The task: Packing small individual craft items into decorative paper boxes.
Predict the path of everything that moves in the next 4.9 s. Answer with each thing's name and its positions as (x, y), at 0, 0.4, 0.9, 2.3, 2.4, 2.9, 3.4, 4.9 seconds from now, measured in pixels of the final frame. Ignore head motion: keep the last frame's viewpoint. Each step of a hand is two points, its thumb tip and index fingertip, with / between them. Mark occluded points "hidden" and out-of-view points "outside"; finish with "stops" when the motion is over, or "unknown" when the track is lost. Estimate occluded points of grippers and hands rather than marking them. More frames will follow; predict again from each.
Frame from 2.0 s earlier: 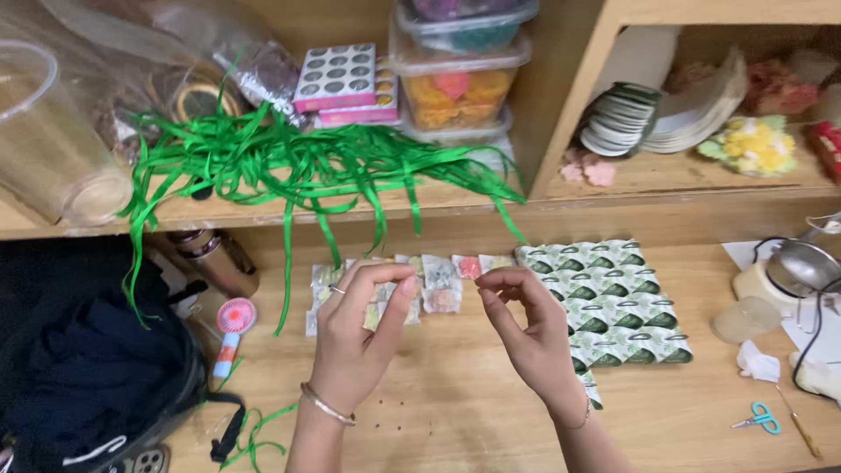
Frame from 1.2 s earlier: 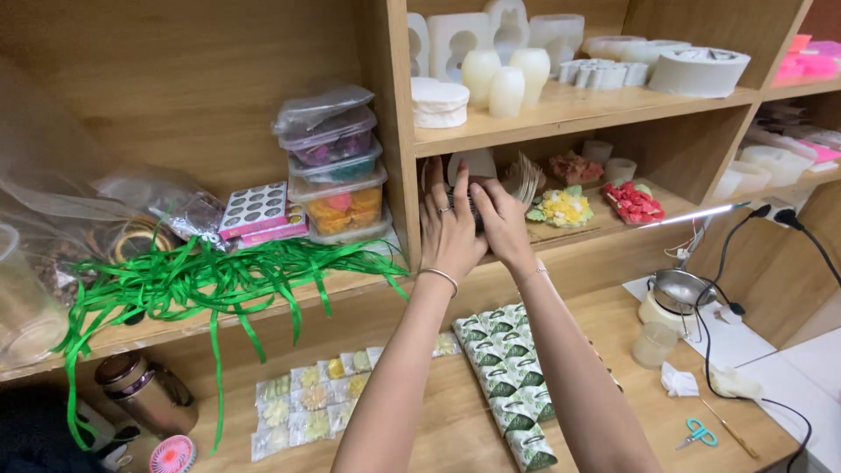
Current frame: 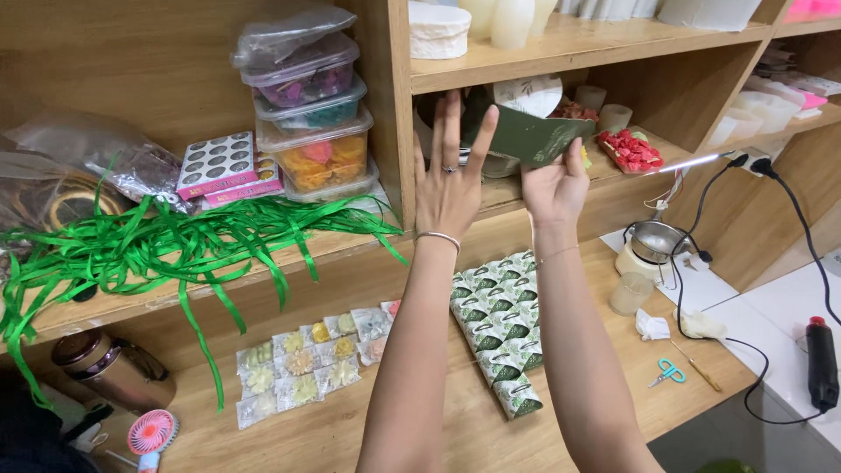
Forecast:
green leaf-print paper box: (532, 129) (533, 199) (526, 330) (391, 452) (392, 456) (392, 457) (386, 460) (423, 460)
pink flower in clear packet: (374, 349) (374, 349) hidden (360, 345) (359, 348) (368, 358) (381, 439) (431, 465)
left hand: (466, 158)/(491, 112) (471, 147)/(456, 116) (494, 192)/(516, 163) outside/(359, 472) outside outside outside outside/(406, 455)
right hand: (579, 141)/(566, 123) (612, 191)/(586, 172) (580, 317)/(581, 307) (377, 343)/(369, 332) (373, 345)/(367, 335) (376, 381)/(389, 350) (378, 450)/(395, 417) outside/(441, 424)

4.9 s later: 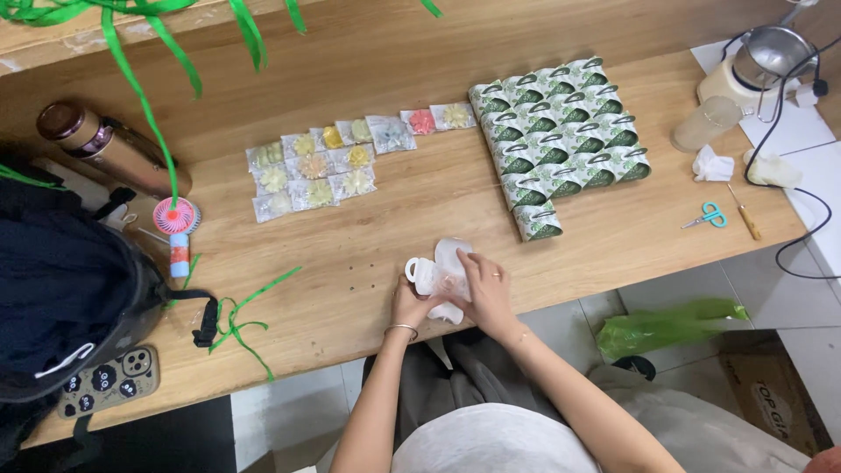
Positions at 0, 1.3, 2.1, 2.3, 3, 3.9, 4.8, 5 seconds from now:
green leaf-print paper box: (440, 281) (440, 266) (424, 292) (427, 291) (435, 287) (435, 291) (442, 293) (441, 295)
left hand: (444, 293)/(423, 275) (446, 290)/(431, 264) (418, 298)/(415, 287) (421, 293)/(418, 287) (427, 284)/(423, 280) (436, 286)/(430, 286) (426, 292)/(427, 291) (430, 294)/(430, 293)
right hand: (450, 301)/(462, 251) (441, 291)/(443, 275) (437, 291)/(432, 288) (437, 289)/(431, 282) (438, 289)/(438, 273) (442, 291)/(442, 274) (468, 289)/(475, 262) (451, 300)/(451, 279)

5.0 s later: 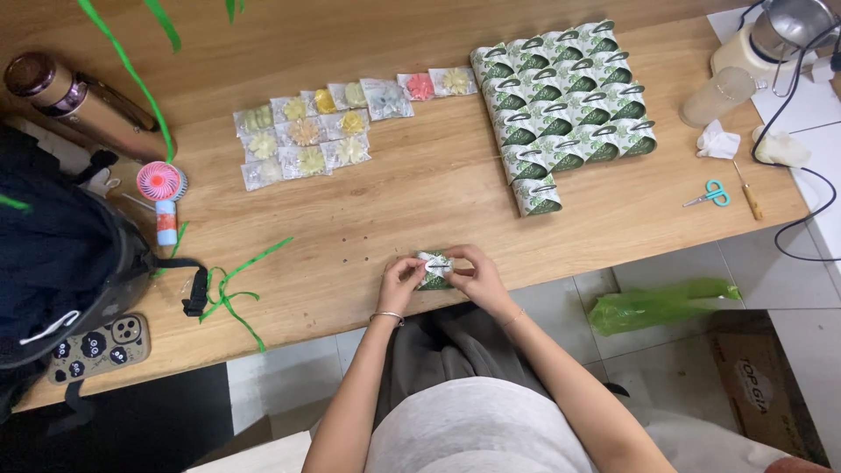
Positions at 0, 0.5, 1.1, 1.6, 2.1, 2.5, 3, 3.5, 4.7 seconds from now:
green leaf-print paper box: (435, 271) (422, 271) (426, 274) (444, 258) (590, 214) (565, 199) stops
left hand: (424, 267)/(424, 266) (414, 259)/(420, 267) (410, 285)/(408, 281) (316, 244)/(316, 239) (426, 335)/(404, 285) (428, 346)/(405, 287) (421, 297)/(406, 290) outside outside
right hand: (446, 275)/(446, 253) (424, 272)/(423, 266) (419, 299)/(420, 273) (447, 270)/(445, 243) (601, 225)/(593, 192) (573, 204)/(567, 181) (560, 237)/(587, 211) outside outside

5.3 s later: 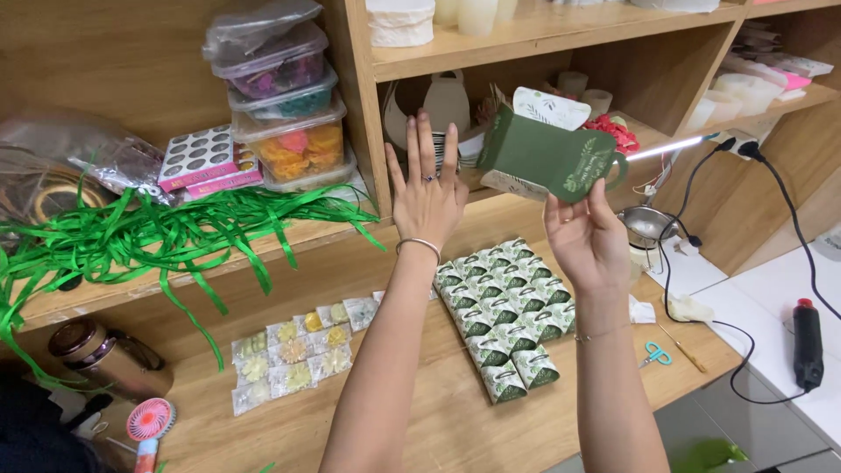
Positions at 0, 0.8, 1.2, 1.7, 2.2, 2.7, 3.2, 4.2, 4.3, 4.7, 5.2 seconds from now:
green leaf-print paper box: (545, 151) (458, 350) (398, 437) (391, 439) stops
cream flower in clear packet: (331, 361) (331, 361) (331, 361) (331, 361) (333, 362) (337, 363) (345, 417) (418, 458) (419, 460) (432, 469) (428, 467)
left hand: (451, 174)/(450, 125) (375, 453)/(371, 444) outside (334, 401)/(327, 400) (338, 374)/(323, 356) (343, 379)/(318, 357) (354, 408)/(352, 403) (432, 461)/(424, 448) (432, 462)/(422, 449) (419, 456)/(397, 438) (402, 446)/(396, 439)
right hand: (603, 184)/(591, 168) (491, 383)/(492, 375) outside/(412, 470) outside outside outside (426, 427)/(419, 423) (443, 429)/(440, 416) (445, 426)/(438, 417) (435, 436)/(433, 437) (430, 463)/(428, 433)

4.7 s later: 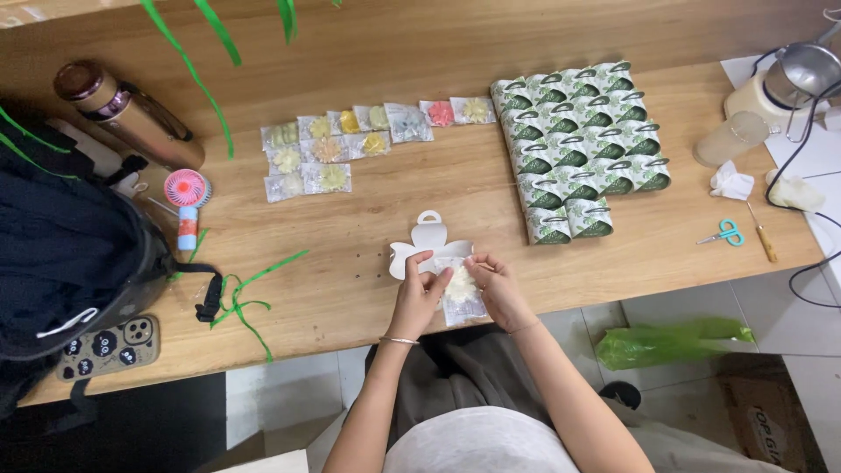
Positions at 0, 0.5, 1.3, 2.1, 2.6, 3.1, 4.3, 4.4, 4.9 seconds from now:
green leaf-print paper box: (428, 251) (428, 251) (428, 251) (428, 251) (418, 259) (417, 268) (427, 271) (425, 267) (430, 279)
cream flower in clear packet: (460, 288) (458, 285) (458, 293) (456, 276) (424, 257) (423, 263) hidden hidden hidden
left hand: (450, 274)/(430, 255) (437, 261)/(432, 254) (440, 267)/(437, 271) (401, 264)/(391, 257) (417, 303)/(421, 279) (421, 297)/(428, 284) (427, 288)/(414, 276) (413, 286)/(405, 279) (417, 276)/(415, 268)
right hand: (468, 262)/(465, 262) (460, 282)/(462, 258) (456, 289)/(454, 274) (457, 276)/(462, 267) (424, 258)/(434, 251) (427, 240)/(443, 215) (434, 271)/(434, 264) stops

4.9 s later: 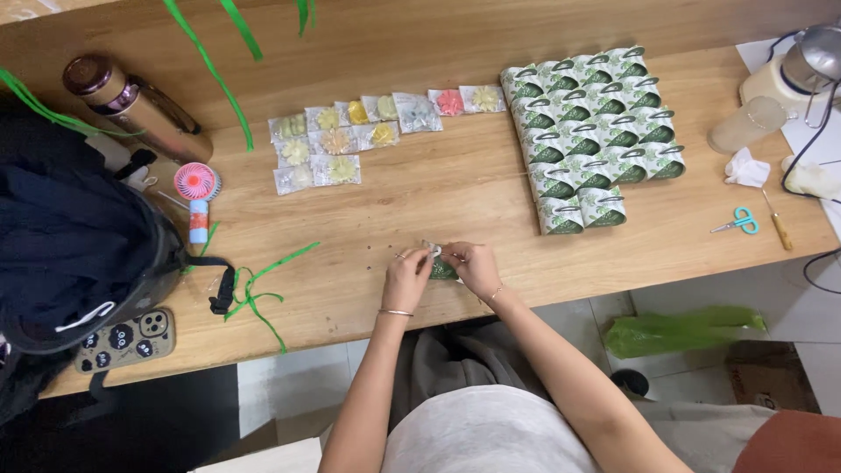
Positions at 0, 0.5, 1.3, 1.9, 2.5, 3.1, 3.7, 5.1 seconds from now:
left hand: (430, 260)/(428, 252) (432, 271)/(432, 258) (449, 266)/(441, 256) (444, 266)/(436, 259) (437, 255)/(434, 256) stops
right hand: (446, 257)/(444, 251) (446, 262)/(443, 255) (450, 259)/(448, 250) (454, 261)/(450, 253) (479, 249)/(494, 227) (463, 267)/(457, 247) (464, 267)/(455, 249) (452, 260)/(456, 252)

